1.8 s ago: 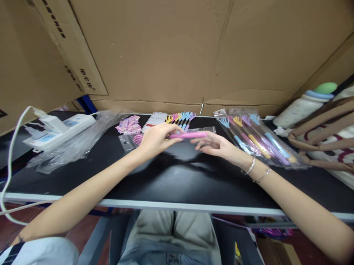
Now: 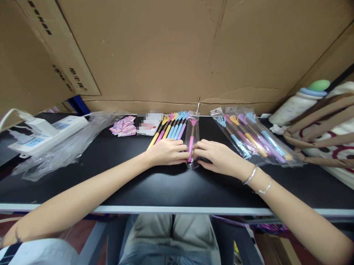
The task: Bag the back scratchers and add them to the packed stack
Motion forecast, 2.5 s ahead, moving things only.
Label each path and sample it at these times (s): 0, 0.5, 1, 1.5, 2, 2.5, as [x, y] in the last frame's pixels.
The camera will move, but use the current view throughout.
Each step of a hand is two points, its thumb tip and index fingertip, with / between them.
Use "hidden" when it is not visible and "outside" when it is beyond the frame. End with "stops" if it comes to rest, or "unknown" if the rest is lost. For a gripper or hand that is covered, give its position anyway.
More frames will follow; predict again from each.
right hand: [198, 160]/[194, 160] [195, 161]/[193, 162] [194, 158]/[197, 162] [193, 156]/[195, 160] stops

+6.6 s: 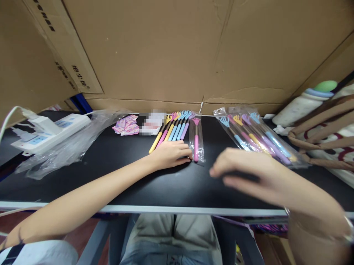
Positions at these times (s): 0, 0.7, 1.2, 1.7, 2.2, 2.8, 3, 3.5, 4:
pink back scratcher in clear bag: [196, 138] [197, 139] [200, 142] [202, 146] [193, 132] [195, 138] stops
left hand: [190, 160]/[189, 158] [191, 159]/[189, 157] [193, 158]/[190, 143] [196, 154]/[192, 153] [191, 138]/[190, 142] [197, 148]/[192, 146] [197, 148]/[192, 147] [194, 151]/[193, 148] [190, 151]/[188, 150]

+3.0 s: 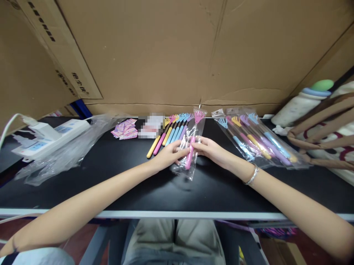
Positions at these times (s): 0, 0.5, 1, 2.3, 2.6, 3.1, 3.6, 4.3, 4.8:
pink back scratcher in clear bag: [192, 141] [194, 141] [192, 142] [191, 145] [191, 146] [192, 148] [193, 149] [222, 144] [231, 140]
left hand: [194, 150]/[190, 149] [191, 153]/[191, 151] [188, 153]/[186, 152] [186, 155]/[184, 154] [186, 155]/[184, 156] [185, 155]/[178, 157] stops
right hand: [190, 144]/[186, 142] [192, 142]/[190, 138] [191, 147]/[189, 138] [193, 145]/[195, 132] [195, 148]/[192, 141] [196, 149]/[192, 148] [187, 155]/[188, 140] [219, 151]/[211, 136] [228, 147]/[219, 133]

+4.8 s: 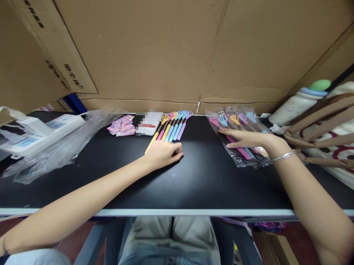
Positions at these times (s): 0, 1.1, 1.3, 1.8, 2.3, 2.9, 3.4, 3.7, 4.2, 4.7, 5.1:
left hand: [182, 153]/[177, 154] [182, 153]/[177, 154] [182, 153]/[177, 153] [181, 149]/[182, 149] stops
right hand: [226, 145]/[218, 131] [224, 135]/[218, 128] [212, 131]/[207, 125] [190, 150]/[183, 147] stops

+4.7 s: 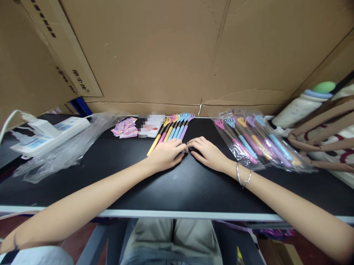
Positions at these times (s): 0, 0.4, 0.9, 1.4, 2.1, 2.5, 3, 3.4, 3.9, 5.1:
empty clear plastic bag: hidden hidden hidden hidden hidden hidden [72, 150] [72, 150] [75, 147] [196, 138]
left hand: [184, 153]/[186, 152] [183, 153]/[185, 152] [184, 153]/[185, 152] [183, 153]/[186, 152] [184, 153]/[185, 152] [184, 153]/[185, 152] [184, 153]/[185, 153] [145, 114]/[146, 112] [115, 124]/[105, 120] [179, 97]/[177, 88]

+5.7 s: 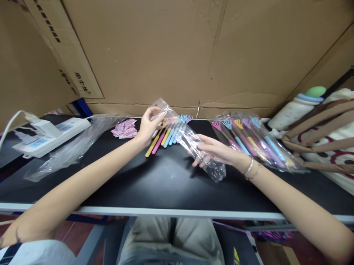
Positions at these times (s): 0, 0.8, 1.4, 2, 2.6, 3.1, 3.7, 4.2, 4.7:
empty clear plastic bag: [188, 138] [182, 145] [179, 148] [169, 152] [159, 156] [157, 157] [155, 157] stops
left hand: [165, 115]/[160, 111] [147, 116]/[147, 111] [143, 124]/[144, 124] [132, 120]/[132, 116] [189, 163]/[194, 148] [189, 160]/[193, 144] stops
right hand: [197, 145]/[189, 141] [195, 160]/[187, 159] [198, 162]/[188, 157] [203, 157]/[198, 154] [194, 150]/[190, 144] [195, 141]/[194, 135] [193, 144]/[188, 137] [192, 146]/[186, 137] [194, 143]/[187, 135]

